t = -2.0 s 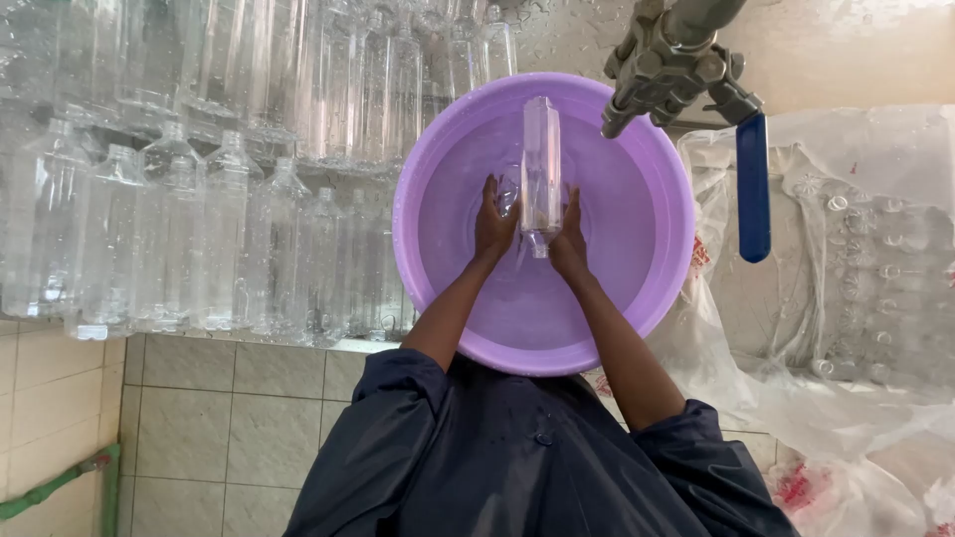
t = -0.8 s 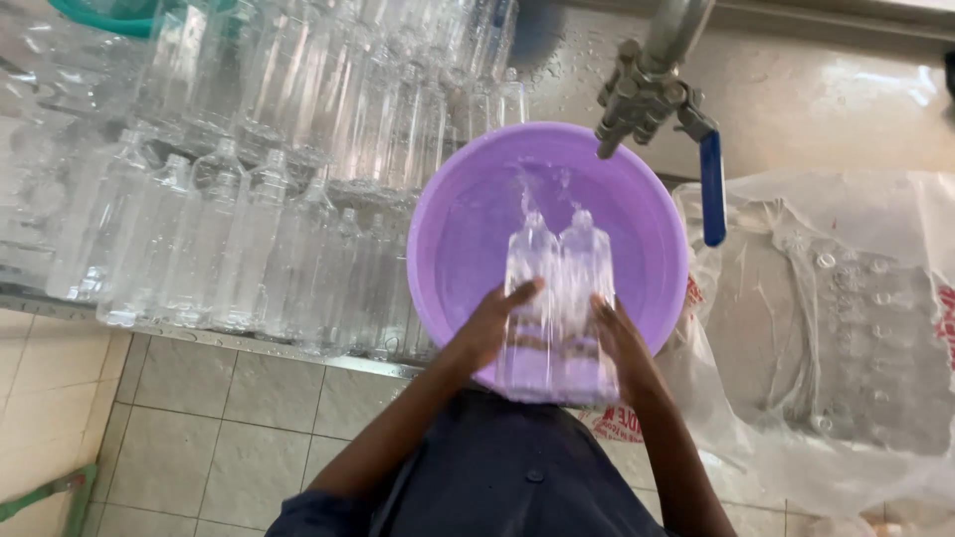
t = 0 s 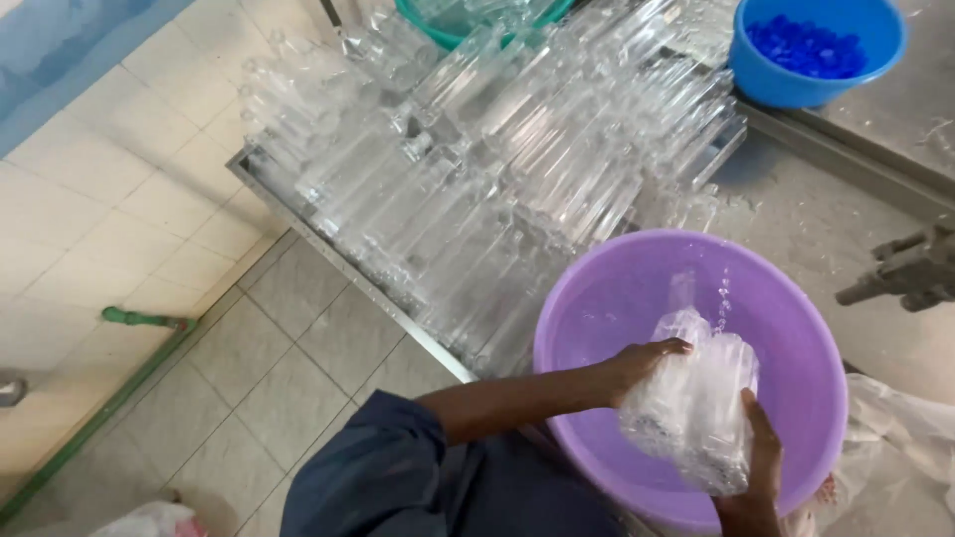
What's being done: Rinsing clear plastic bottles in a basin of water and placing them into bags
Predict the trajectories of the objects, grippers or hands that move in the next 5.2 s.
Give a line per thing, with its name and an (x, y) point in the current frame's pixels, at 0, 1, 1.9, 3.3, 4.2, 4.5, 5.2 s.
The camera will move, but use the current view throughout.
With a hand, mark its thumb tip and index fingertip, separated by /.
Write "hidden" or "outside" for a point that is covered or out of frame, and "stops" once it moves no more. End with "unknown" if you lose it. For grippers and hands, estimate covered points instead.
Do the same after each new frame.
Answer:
clear plastic bottle: (661, 383) (641, 410) (601, 421) (638, 357) outside (368, 27) (348, 20)
clear plastic bottle: (722, 410) (702, 431) (667, 464) (717, 372) outside outside outside
left hand: (686, 359)/(662, 365) (666, 381)/(642, 380) (530, 412)/(616, 377) (598, 288)/(627, 302) outside outside/(358, 7) (238, 99)/(247, 99)
right hand: (717, 454)/(761, 423) (692, 438)/(735, 427) (700, 467)/(675, 450) (719, 403)/(673, 361) outside outside outside

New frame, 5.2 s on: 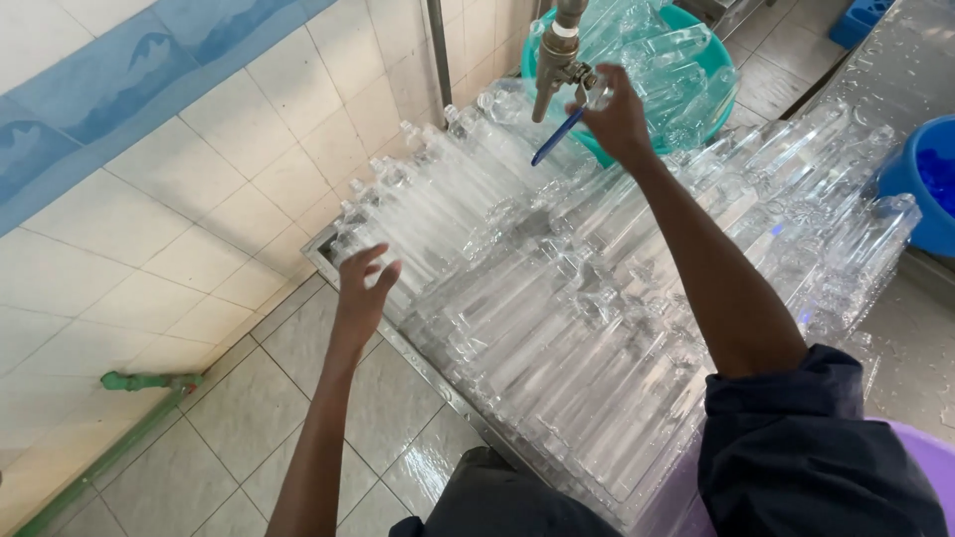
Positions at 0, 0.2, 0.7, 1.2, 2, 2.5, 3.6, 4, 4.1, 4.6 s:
clear plastic bottle: (549, 104) (539, 51) (551, 69) hidden hidden hidden hidden hidden hidden hidden
clear plastic bottle: (814, 503) (814, 503) (814, 503) (814, 503) (814, 503) (794, 535) (783, 519) (802, 512) (802, 513) (841, 533)
left hand: (395, 259)/(388, 244) (364, 333)/(359, 317) (372, 361)/(369, 349) (438, 351)/(431, 331) outside outside outside/(785, 493) outside/(794, 488) outside/(793, 489) outside/(820, 505)
right hand: (565, 105)/(595, 64) (572, 50)/outside (593, 62)/(621, 13) (596, 190)/(626, 165) outside outside outside outside outside outside

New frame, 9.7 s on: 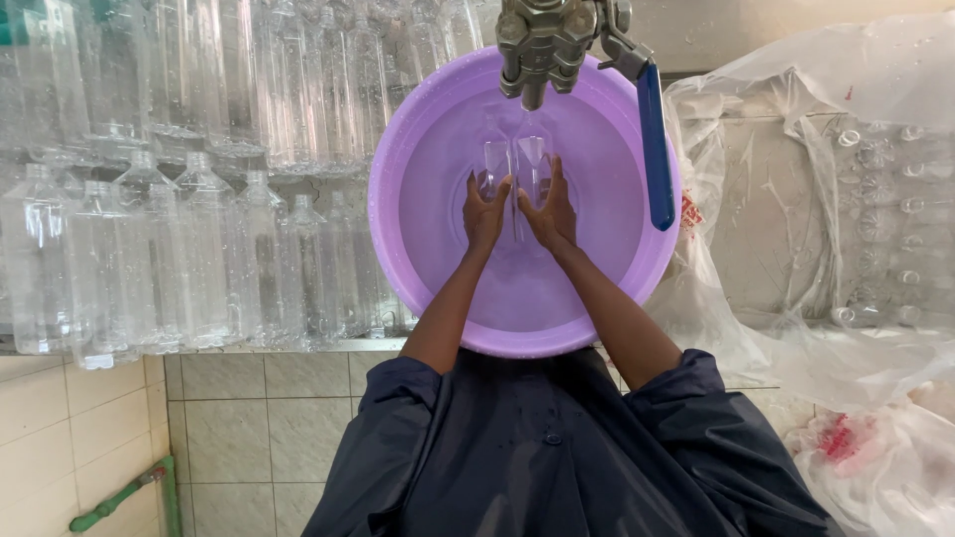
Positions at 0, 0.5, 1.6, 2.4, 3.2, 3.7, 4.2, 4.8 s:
clear plastic bottle: (497, 186) (497, 185) (504, 217) (490, 255) (500, 280) (493, 281) (484, 265) (473, 314)
clear plastic bottle: (533, 185) (535, 184) (552, 206) (552, 247) (546, 290) (571, 245) (554, 242) (545, 312)
left hand: (513, 178)/(481, 169) (513, 176)/(483, 169) (507, 202)/(487, 193) (510, 246)/(501, 221) (508, 263)/(507, 247) (498, 256)/(507, 240) (493, 249)/(491, 235) (474, 290)/(500, 293)
right hand: (518, 191)/(558, 153) (517, 190)/(557, 152) (549, 191)/(578, 168) (576, 275)/(560, 246) (554, 310)/(560, 282) (584, 260)/(585, 223) (571, 265)/(574, 231) (561, 311)/(554, 286)

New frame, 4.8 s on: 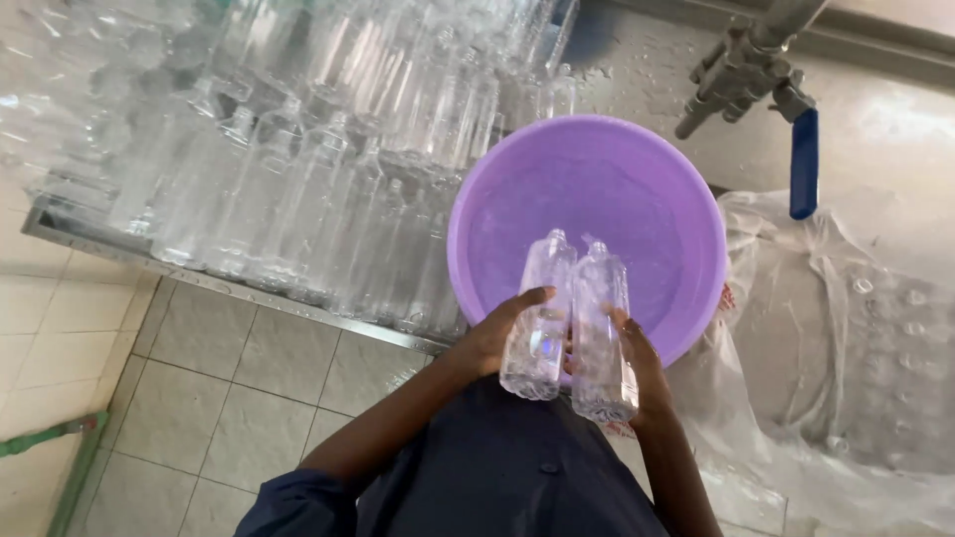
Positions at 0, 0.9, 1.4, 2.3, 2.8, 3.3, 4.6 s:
clear plastic bottle: (539, 316) (542, 324) (539, 325) (316, 104) outside hidden hidden
clear plastic bottle: (601, 334) (624, 343) (635, 348) (434, 129) (427, 87) hidden hidden
large plastic bag with red print: (843, 351) (843, 351) (843, 351) (843, 351) (843, 351) (843, 351) outside
left hand: (553, 290)/(563, 308) (534, 284)/(562, 302) (517, 280)/(557, 294) (335, 94)/(301, 76) outside (481, 173)/(476, 138) outside
right hand: (627, 329)/(613, 315) (654, 315)/(599, 312) (659, 318)/(589, 322) (437, 96)/(443, 103) (385, 50)/(416, 42) (596, 267)/(600, 245) outside

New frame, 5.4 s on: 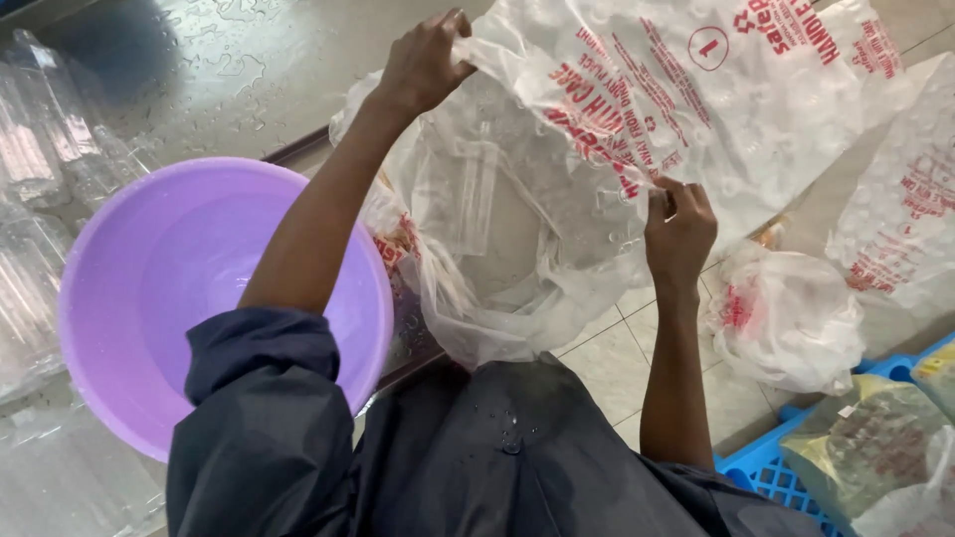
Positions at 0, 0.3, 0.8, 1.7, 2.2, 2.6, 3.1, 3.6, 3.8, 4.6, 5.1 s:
large plastic bag with red print: (627, 149) (632, 143) (618, 145) (585, 153) stops
clear plastic bottle: (476, 194) (476, 194) (476, 194) (524, 197) (550, 214) (509, 229) (129, 346) (126, 333) stops
clear plastic bottle: hidden hidden hidden hidden (615, 240) (590, 244) (254, 344) (244, 368) stops
clear plastic bottle: hidden hidden hidden hidden hidden (541, 203) (285, 330) (257, 293) stops
left hand: (476, 63)/(465, 38) (541, 31)/outside (493, 80)/(455, 26) (495, 245)/(502, 185) (524, 265)/(563, 212) (525, 299)/(547, 226) (194, 377)/(201, 325) (360, 278)/(319, 251) (547, 320)/(555, 258) (545, 264)/(567, 236) (594, 296)/(591, 242)
right hand: (660, 190)/(659, 180) (673, 195)/(675, 175) (586, 203)/(617, 166) (583, 179)/(602, 152) (596, 223)/(606, 159) (601, 233)/(575, 197) (210, 260)/(203, 243) (538, 190)/(549, 145) (530, 125)/(550, 70) (509, 135)/(515, 99) (465, 202)/(454, 173)

